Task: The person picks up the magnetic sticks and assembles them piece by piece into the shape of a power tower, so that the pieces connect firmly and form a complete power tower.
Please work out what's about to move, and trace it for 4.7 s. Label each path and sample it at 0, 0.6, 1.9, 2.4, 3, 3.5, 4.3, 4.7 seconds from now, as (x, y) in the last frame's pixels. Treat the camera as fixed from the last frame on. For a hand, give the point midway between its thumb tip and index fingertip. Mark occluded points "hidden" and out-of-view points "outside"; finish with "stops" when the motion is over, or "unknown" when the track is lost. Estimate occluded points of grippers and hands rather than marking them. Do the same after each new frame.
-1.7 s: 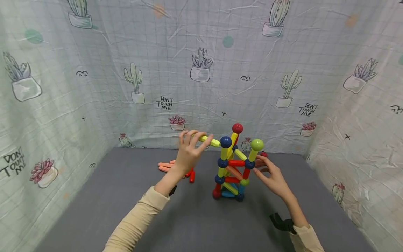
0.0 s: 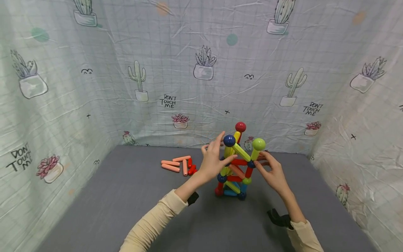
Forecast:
peach magnetic stick: (185, 167) (185, 167) (185, 167) (185, 171) (186, 162) (195, 137) (248, 148) (245, 147)
left hand: (231, 143) (230, 140) (223, 140) (189, 164) (184, 168) (197, 137) (244, 145) (240, 144)
right hand: (254, 158) (254, 157) (229, 167) (259, 154) (253, 152) (251, 154) stops

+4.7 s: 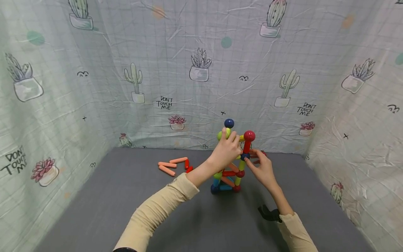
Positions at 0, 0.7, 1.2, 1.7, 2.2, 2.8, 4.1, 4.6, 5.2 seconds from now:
magnetic stick and ball tower: (231, 163) (232, 162) (229, 164) (229, 166) (229, 165) (228, 165) (229, 165) (222, 161) (223, 162)
peach magnetic stick: (240, 148) (235, 146) (232, 148) (232, 150) (232, 150) (232, 150) (232, 150) (219, 145) hidden
red magnetic stick: hidden hidden hidden hidden (193, 161) (228, 133) (234, 138) (221, 133) (219, 130)
left hand: (235, 145) (221, 150) (215, 158) (193, 176) (193, 162) (227, 134) (215, 154) (211, 145) (195, 156)
right hand: (245, 155) (246, 156) (244, 160) (246, 159) (251, 142) (247, 141) (245, 156) (226, 166) (237, 157)

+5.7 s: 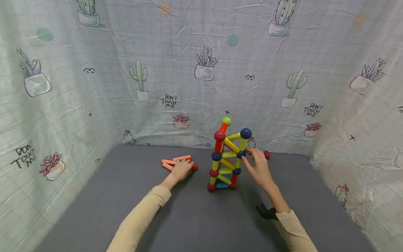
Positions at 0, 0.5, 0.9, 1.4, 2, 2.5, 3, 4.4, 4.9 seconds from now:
red magnetic stick: (224, 127) (224, 127) (223, 128) (223, 128) (223, 128) (226, 125) (234, 128) stops
red magnetic stick: (193, 168) (219, 127) (234, 136) (233, 136) (233, 134) (224, 132) (221, 129) (221, 129) hidden
red magnetic stick: (190, 163) (190, 163) (190, 163) (190, 163) (190, 163) hidden hidden (202, 130) (234, 132)
left hand: (191, 167) (218, 129) (233, 137) (233, 136) (216, 154) (210, 146) (209, 145) (204, 132) (237, 133)
right hand: (242, 154) (248, 138) (247, 136) (247, 135) (242, 151) (233, 160) (229, 161) (246, 134) (246, 134)

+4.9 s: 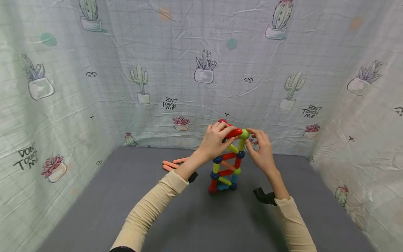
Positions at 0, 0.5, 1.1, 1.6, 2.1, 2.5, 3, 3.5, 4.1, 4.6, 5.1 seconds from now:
peach magnetic stick: (169, 169) (169, 169) (169, 169) (169, 169) (169, 169) (171, 170) (189, 150) (214, 120) stops
peach magnetic stick: (171, 165) (171, 165) (171, 165) (171, 165) (171, 165) (171, 165) (171, 165) (171, 165) (173, 165) (174, 162) (216, 107)
left hand: (236, 134) (235, 135) (230, 136) (218, 157) (208, 158) (175, 173) (182, 157) (215, 116) (176, 160) (173, 161) (216, 112)
right hand: (245, 135) (245, 136) (247, 138) (241, 154) (239, 162) (250, 150) (247, 141) stops

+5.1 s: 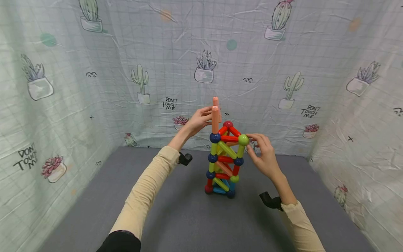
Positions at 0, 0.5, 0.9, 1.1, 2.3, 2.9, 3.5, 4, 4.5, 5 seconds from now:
peach magnetic stick: (216, 108) (228, 110) (228, 110) (228, 110) (228, 110) (228, 110) (230, 111) stops
peach magnetic stick: (182, 161) (182, 161) (182, 161) (185, 159) (252, 132) (248, 125) (246, 124) stops
left hand: (215, 112) (216, 113) (189, 149) (184, 160) (250, 127) (248, 121) (222, 108) (219, 108) stops
right hand: (246, 142) (246, 142) (246, 141) (246, 142) (253, 145) (255, 142) (248, 130) (251, 128) (266, 149) (264, 159)

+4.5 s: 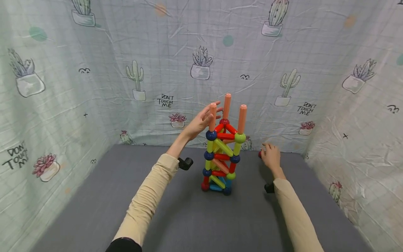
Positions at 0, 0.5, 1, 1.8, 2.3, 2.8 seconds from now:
peach magnetic stick: (212, 117) (213, 116) (216, 116) (218, 117) (220, 117) hidden
red magnetic ball: (261, 154) (262, 156) (262, 129) (227, 98) (227, 98) hidden
left hand: (214, 108) (214, 106) (218, 112) (221, 108) (223, 105) unknown
right hand: (262, 146) (261, 157) (259, 129) (233, 96) (232, 113) unknown

